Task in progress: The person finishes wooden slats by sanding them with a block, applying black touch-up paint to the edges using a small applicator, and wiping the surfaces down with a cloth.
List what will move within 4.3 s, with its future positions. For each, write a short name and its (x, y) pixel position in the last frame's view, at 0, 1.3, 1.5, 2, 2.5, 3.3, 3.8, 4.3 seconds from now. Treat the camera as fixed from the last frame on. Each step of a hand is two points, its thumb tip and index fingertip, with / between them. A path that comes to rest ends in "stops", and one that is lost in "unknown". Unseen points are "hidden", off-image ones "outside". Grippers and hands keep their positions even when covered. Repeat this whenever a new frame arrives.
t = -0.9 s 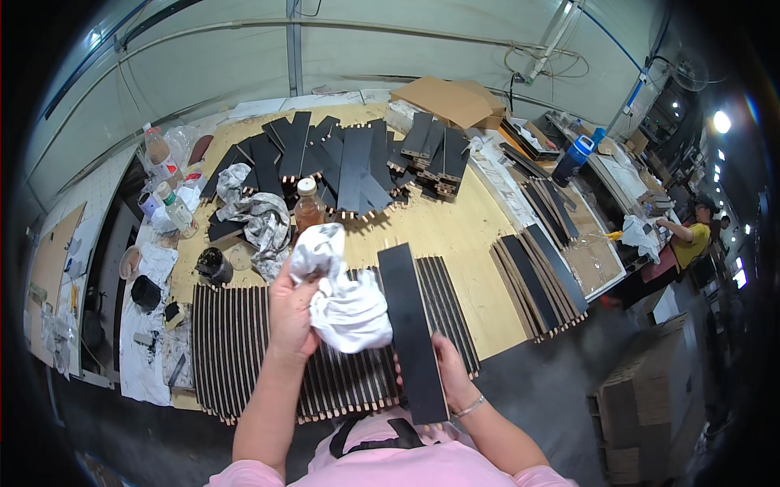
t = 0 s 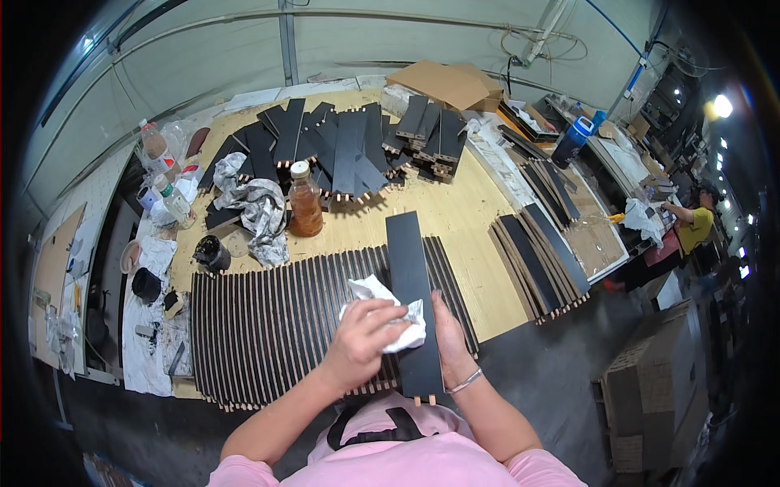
white wiping cloth: (390, 314) (394, 360) (392, 386) (384, 379) (372, 387) (342, 294) (371, 328) (377, 324)
black wooden slat with dowels: (413, 304) (424, 315) (422, 311) (415, 322) (441, 307) (436, 358) (538, 254) (537, 265)
left hand: (389, 356)/(410, 339) (398, 391)/(419, 376) (399, 403)/(421, 390) (395, 403)/(415, 389) (375, 411)/(392, 399) (328, 313)/(349, 287) (367, 338)/(380, 325) (366, 337)/(381, 321)
right hand: (435, 293)/(405, 297) (451, 303)/(415, 312) (447, 304)/(412, 314) (434, 308)/(405, 319) (462, 298)/(430, 305) (462, 360)/(430, 375) (532, 273)/(540, 256) (452, 306)/(454, 306)

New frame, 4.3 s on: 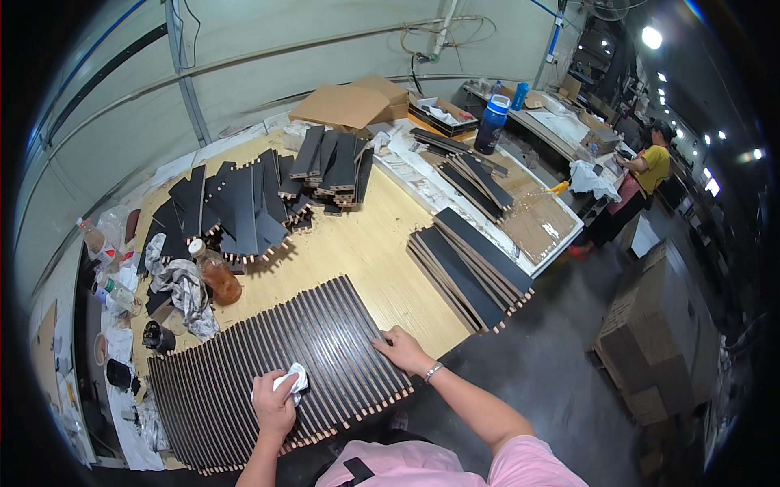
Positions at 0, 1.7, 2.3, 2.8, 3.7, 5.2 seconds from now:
white wiping cloth: (292, 381) (247, 345) (285, 451) (318, 470) (324, 378) (326, 441)
black wooden slat with dowels: (379, 332) (323, 413) (312, 376) (325, 381) (333, 391) (332, 348)
left hand: (287, 394)/(295, 378) (257, 358)/(255, 344) (276, 431)/(277, 419) (322, 455)/(322, 443) (332, 396)/(333, 383) (336, 435)/(338, 423)
right hand: (374, 343)/(380, 340) (347, 408)/(326, 423) (367, 374)/(337, 380) (347, 379)/(336, 365) (350, 367)/(329, 370) (366, 318)/(321, 329)

